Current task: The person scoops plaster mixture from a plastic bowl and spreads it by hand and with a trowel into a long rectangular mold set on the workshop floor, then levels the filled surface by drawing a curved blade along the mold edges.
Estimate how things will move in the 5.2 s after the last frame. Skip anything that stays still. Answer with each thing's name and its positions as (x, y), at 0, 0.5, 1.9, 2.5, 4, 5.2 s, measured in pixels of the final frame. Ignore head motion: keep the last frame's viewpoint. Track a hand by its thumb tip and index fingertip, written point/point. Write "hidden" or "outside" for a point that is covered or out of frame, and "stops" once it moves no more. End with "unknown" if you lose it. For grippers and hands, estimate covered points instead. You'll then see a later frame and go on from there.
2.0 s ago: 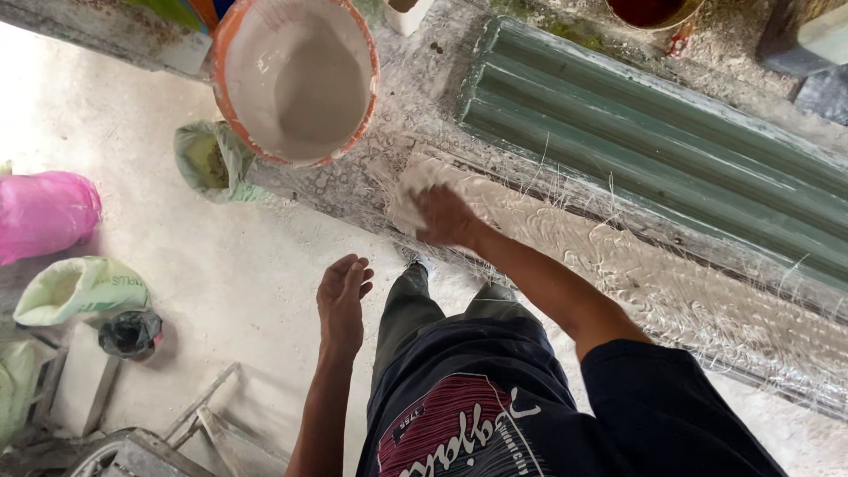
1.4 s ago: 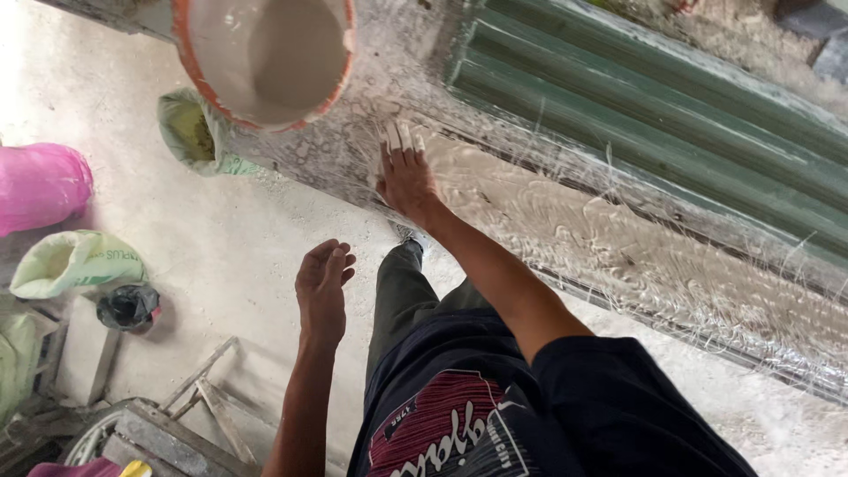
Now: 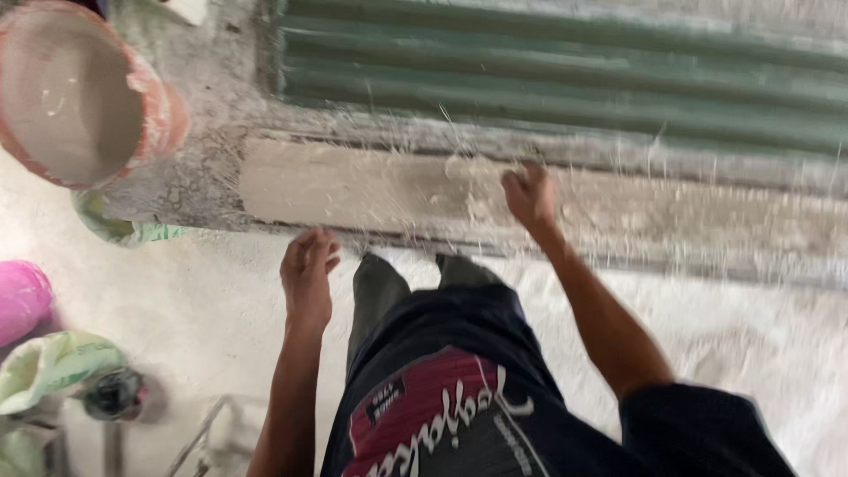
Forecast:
plaster-coated scraper knife: hidden hidden outside (359, 176) (341, 274) (384, 304)
left hand: (321, 235)/(320, 228) (282, 227)/(280, 218) outside (333, 203)/(334, 199) (285, 250)/(269, 241) (276, 254)/(294, 241)
right hand: (514, 172)/(511, 159) (420, 184)/(418, 172) (392, 219)/(398, 218) (360, 176)/(363, 158) (329, 251)/(330, 246) (382, 278)/(382, 267)

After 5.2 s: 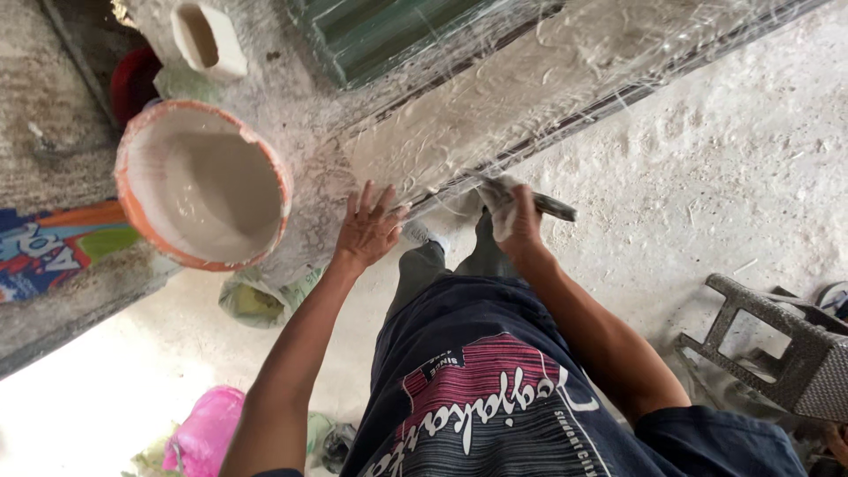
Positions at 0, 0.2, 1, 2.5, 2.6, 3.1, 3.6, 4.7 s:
plaster-coated scraper knife: (533, 200) (546, 205) (546, 181) outside outside outside outside outside
left hand: (403, 224)/(410, 203) (446, 200)/(456, 181) (442, 189)/(449, 160) outside outside outside outside outside
right hand: (517, 174)/(507, 170) (526, 178)/(517, 179) (517, 147)/(529, 153) outside outside outside outside outside

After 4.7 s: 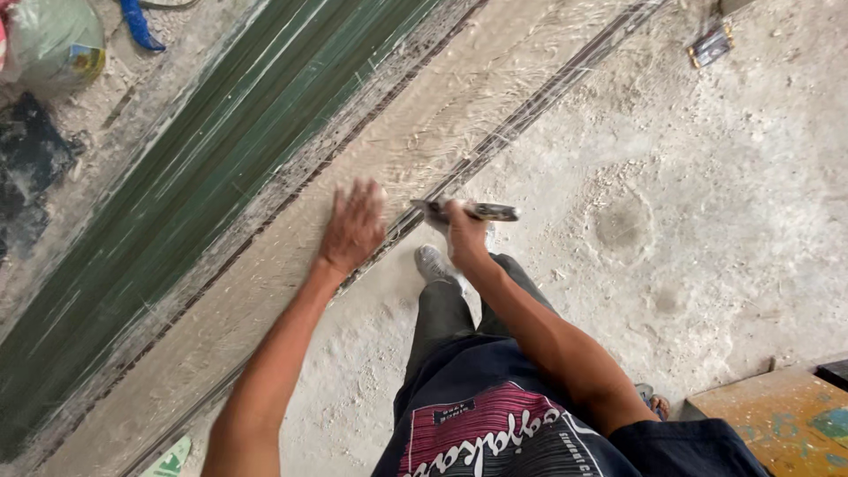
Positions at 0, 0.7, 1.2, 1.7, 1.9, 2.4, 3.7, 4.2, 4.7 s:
plaster-coated scraper knife: (469, 209) (606, 95) (772, 30) (695, 70) (681, 74) (651, 50) outside outside outside
left hand: (386, 218)/(387, 191) (485, 145)/(498, 109) outside (529, 68)/(517, 61) (513, 83)/(504, 49) (559, 82)/(563, 50) outside outside outside
right hand: (445, 194)/(448, 197) (580, 61)/(591, 57) outside (680, 35)/(665, 41) (662, 41)/(643, 48) (624, 18)/(623, 34) outside outside outside

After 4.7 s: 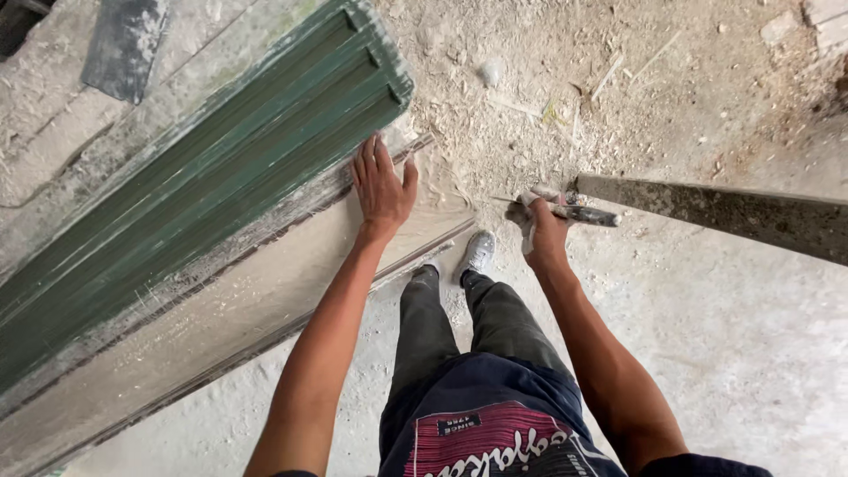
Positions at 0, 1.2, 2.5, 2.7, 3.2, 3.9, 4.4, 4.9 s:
plaster-coated scraper knife: (566, 211) (507, 102) (264, 160) (221, 189) (92, 278) outside outside outside
left hand: (411, 161)/(380, 131) (443, 169)/(430, 150) (397, 188)/(359, 162) (353, 213)/(322, 192) (220, 292)/(200, 270) (71, 379)/(50, 357) (12, 421)/(2, 403) outside
right hand: (526, 198)/(533, 194) (487, 130)/(487, 118) (278, 184)/(282, 170) (240, 207)/(247, 197) (124, 283)/(132, 273) outside/(9, 353) outside outside

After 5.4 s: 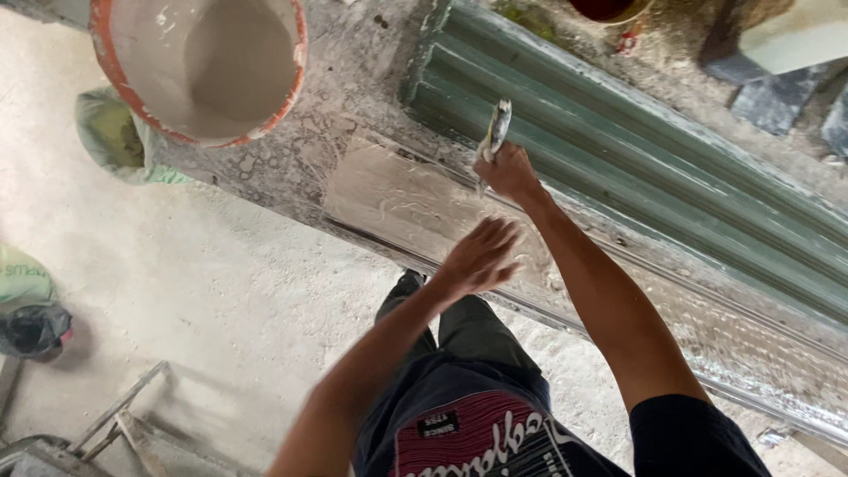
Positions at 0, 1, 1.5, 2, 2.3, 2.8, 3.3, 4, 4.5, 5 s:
plaster-coated scraper knife: (494, 139) (457, 171) (482, 171) (612, 78) (473, 40) outside outside stops
left hand: (517, 268)/(518, 232) (410, 209)/(388, 185) (433, 167)/(430, 166) (297, 251)/(316, 254) (199, 289)/(223, 275) (111, 198)/(123, 210) outside outside (24, 107)/outside outside
right hand: (471, 159)/(477, 154) (446, 165)/(437, 182) (480, 158)/(465, 164) (599, 56)/(588, 71) (447, 34)/(447, 57) outside (485, 81)/(505, 70) outside outside outside

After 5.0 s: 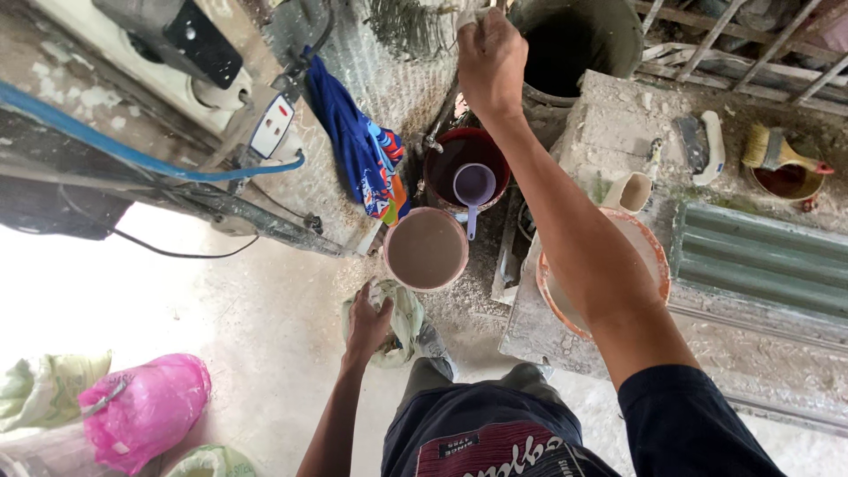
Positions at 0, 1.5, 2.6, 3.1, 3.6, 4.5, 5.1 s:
tuft of reinforcing fibers: (480, 21) (438, 264) (593, 365) (592, 326) (583, 325) hidden hidden
left hand: (389, 299)/(373, 276) (410, 282)/(410, 258) (601, 390)/(592, 389) (598, 322)/(578, 305) (591, 328)/(571, 310) (621, 337)/(582, 321) (615, 313)/(581, 322)
right hand: (470, 21)/(473, 44) (457, 263)/(447, 263) (598, 395)/(592, 357) (593, 329)/(590, 296) (585, 337)/(592, 322) (639, 340)/(653, 323) (611, 367)/(617, 330)

